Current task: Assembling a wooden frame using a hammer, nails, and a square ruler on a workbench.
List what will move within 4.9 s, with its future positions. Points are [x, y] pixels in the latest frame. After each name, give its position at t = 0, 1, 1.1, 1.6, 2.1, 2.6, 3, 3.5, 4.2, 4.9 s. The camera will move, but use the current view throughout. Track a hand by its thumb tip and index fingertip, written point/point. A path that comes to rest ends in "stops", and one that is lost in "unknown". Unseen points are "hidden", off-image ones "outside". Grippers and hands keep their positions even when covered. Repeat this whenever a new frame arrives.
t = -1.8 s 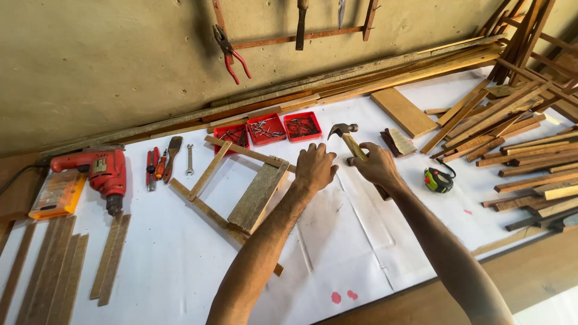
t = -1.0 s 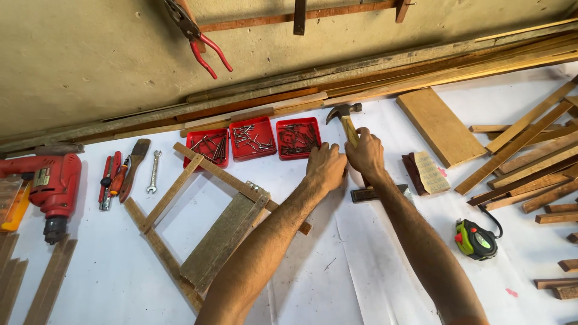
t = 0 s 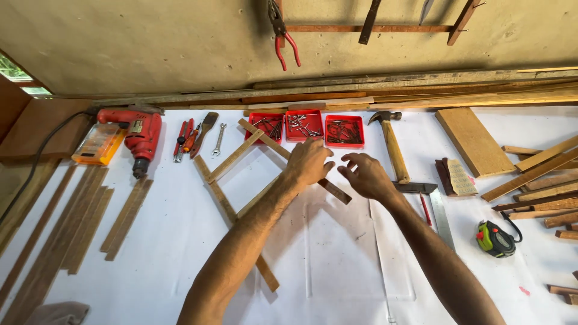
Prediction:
ladder-shaped wooden frame: [256, 181] [258, 152] [266, 145] [300, 142] [333, 227] [318, 229] [320, 230] [317, 228] [315, 231] [323, 232]
thick notched wooden block: [273, 196] [273, 196] [273, 196] [273, 196] [273, 196] [273, 196] [273, 196] [273, 196] [273, 196] [287, 183]
left hand: [334, 165]/[331, 155] [232, 194]/[234, 191] [241, 191]/[241, 185] [255, 173]/[260, 165] [276, 203]/[279, 202] [277, 199]/[281, 178] [278, 199]/[280, 179] [278, 195]/[277, 170] [287, 206]/[272, 190] [269, 195]/[264, 186]
right hand: [339, 170]/[343, 160] [316, 184]/[324, 173] [317, 185]/[325, 176] [322, 203]/[347, 173] [293, 193]/[287, 177] [302, 189]/[296, 180] [299, 191]/[292, 182] [300, 191]/[295, 178] [309, 192]/[308, 175] [349, 215]/[371, 191]

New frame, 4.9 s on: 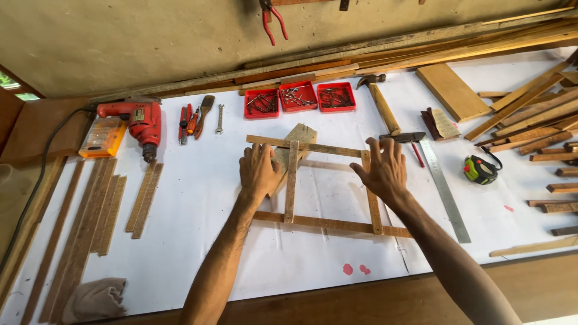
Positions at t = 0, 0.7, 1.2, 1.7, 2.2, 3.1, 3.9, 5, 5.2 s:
ladder-shaped wooden frame: [331, 187] [316, 181] [317, 174] stops
thick notched wooden block: [289, 152] [217, 161] [198, 172] stops
metal try square with black handle: [435, 168] [435, 168] [435, 168] [435, 168] [435, 168] [424, 138] [433, 111] [314, 142] [321, 145]
red pencil: [418, 154] [418, 154] [418, 154] [418, 154] [419, 150] [422, 142] hidden hidden hidden
left hand: [275, 164]/[269, 156] [221, 189]/[202, 176] [277, 216]/[266, 182] [301, 197]/[295, 173] [382, 177]/[380, 165] [407, 141]/[403, 131] [423, 127]/[412, 123] [317, 182]/[311, 171] [325, 200]/[311, 184]
right hand: [352, 168]/[369, 143] [315, 148]/[313, 138] [317, 150]/[312, 141] [330, 147]/[325, 135] [404, 150]/[408, 144] [418, 147]/[430, 151] [435, 124]/[441, 126] [319, 201]/[309, 174] [328, 194]/[331, 183]

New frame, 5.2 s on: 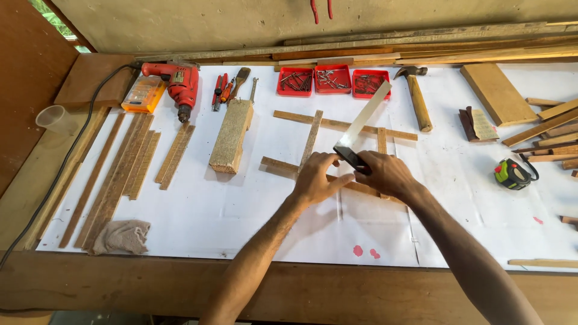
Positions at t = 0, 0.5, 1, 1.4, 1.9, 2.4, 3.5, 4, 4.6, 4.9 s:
ladder-shaped wooden frame: [347, 153] [335, 153] [331, 148] [329, 145] [329, 144] [327, 143] [330, 149] stops
metal try square with black handle: [357, 125] [330, 148] [310, 149] [300, 147] [298, 147] [297, 141] [294, 136] stops
red pencil: hidden hidden hidden [328, 187] [325, 185] hidden [336, 124] [337, 125] [337, 125] [316, 154]
left hand: [352, 179]/[340, 162] [319, 188]/[314, 171] [290, 177]/[290, 160] [290, 180]/[293, 165] [294, 190]/[295, 169] [296, 190]/[296, 168] [303, 192]/[298, 172] stops
right hand: [356, 175]/[361, 165] [344, 195]/[344, 179] [322, 195]/[326, 182] [323, 190]/[321, 173] [320, 192]/[316, 173] [320, 148]/[331, 134] [329, 126]/[333, 121] [329, 125]/[333, 121] [330, 127]/[334, 120] [304, 155]/[310, 150]

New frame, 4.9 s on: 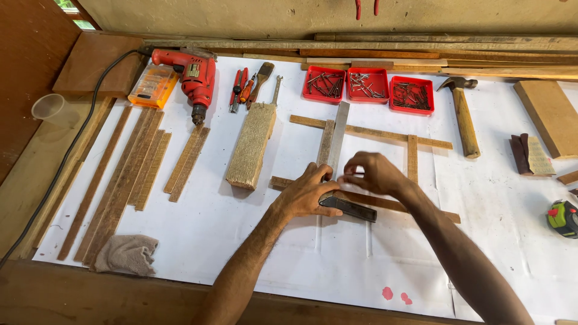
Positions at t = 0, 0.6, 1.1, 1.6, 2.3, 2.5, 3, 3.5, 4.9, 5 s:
metal try square with black handle: [334, 153] [335, 155] [333, 166] [334, 165] [334, 166] [335, 166] [335, 165] [334, 167] [339, 165] [342, 165]
red pencil: [356, 174] hidden hidden hidden hidden hidden hidden hidden [360, 208] [363, 209]
left hand: [341, 218]/[336, 191] [342, 219]/[334, 191] [328, 140]/[322, 127] [331, 139]/[327, 127] [338, 143]/[330, 128] [338, 144]/[330, 130] [338, 144]/[330, 130] [337, 143]/[331, 132] [330, 147]/[334, 134] [329, 147]/[333, 136]
right hand: [343, 174]/[349, 168] [347, 218]/[342, 194] [349, 218]/[347, 195] [350, 219]/[346, 197] [349, 220]/[346, 197] [349, 220]/[346, 197] [349, 219]/[345, 196] [349, 220]/[345, 197] [355, 212]/[350, 195] [361, 213]/[356, 195]

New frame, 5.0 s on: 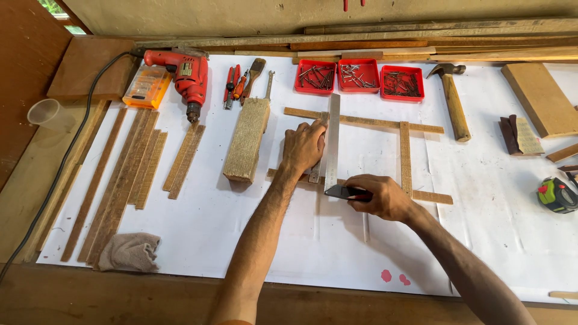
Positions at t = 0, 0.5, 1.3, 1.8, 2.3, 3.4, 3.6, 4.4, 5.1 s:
ladder-shaped wooden frame: [361, 154] [358, 154] [356, 155] [357, 154] [356, 153] [359, 159] [358, 162] [357, 190] [360, 195]
metal try square with black handle: [332, 155] [420, 137] [465, 142] [447, 151] [434, 154] [422, 138] stops
red pencil: [355, 197] [413, 178] hidden hidden hidden hidden hidden hidden hidden
left hand: [320, 139]/[324, 128] [322, 137]/[323, 129] [320, 138]/[319, 127] [323, 137]/[322, 126] [322, 136]/[322, 125] [321, 130]/[309, 126] [320, 129]/[309, 126] [320, 152]/[321, 141] [331, 158]/[326, 141]
right hand: [352, 201]/[347, 184] [391, 181]/[397, 165] [426, 174]/[434, 174] [448, 190]/[446, 178] [439, 187]/[432, 178] [340, 125]/[343, 123] [340, 128]/[341, 125] [348, 148]/[348, 139] [404, 146]/[411, 142]

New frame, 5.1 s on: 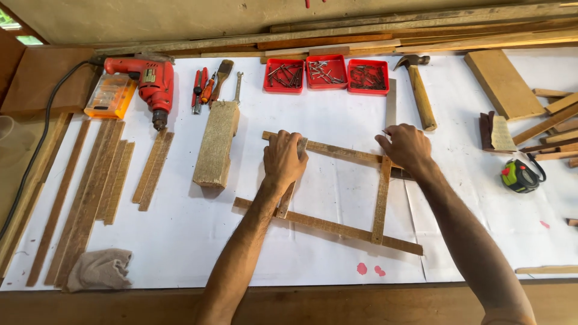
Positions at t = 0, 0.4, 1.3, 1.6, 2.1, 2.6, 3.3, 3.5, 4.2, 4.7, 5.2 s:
ladder-shaped wooden frame: [335, 190] [331, 194] [343, 174] [334, 168] [328, 170] [329, 170] [311, 169] [310, 166] [307, 166] [314, 169] [312, 169]
metal try square with black handle: [391, 122] [394, 138] [435, 94] [385, 83] [316, 133] [324, 128] [308, 122] [302, 118] [299, 120] [315, 110] [332, 109]
red pencil: hidden hidden [432, 109] [386, 103] [377, 123] [394, 128] [347, 116] [335, 110] [337, 114] [338, 108] [352, 108]
left hand: [304, 156]/[298, 139] [309, 154]/[309, 145] [361, 124]/[378, 113] [321, 127]/[314, 127] [283, 152]/[273, 157] [294, 157]/[276, 134] [283, 148]/[259, 120] [281, 149]/[259, 123] [282, 148]/[257, 122] [314, 137]/[310, 113] [324, 136]/[327, 124]
right hand: [374, 139]/[381, 134] [383, 152]/[395, 158] [412, 103]/[407, 116] [367, 93]/[364, 106] [362, 121]/[363, 130] [381, 122]/[402, 113] [335, 121]/[346, 122] [324, 115]/[339, 119] [322, 124]/[337, 119] [327, 118]/[343, 119] [339, 115]/[355, 117]

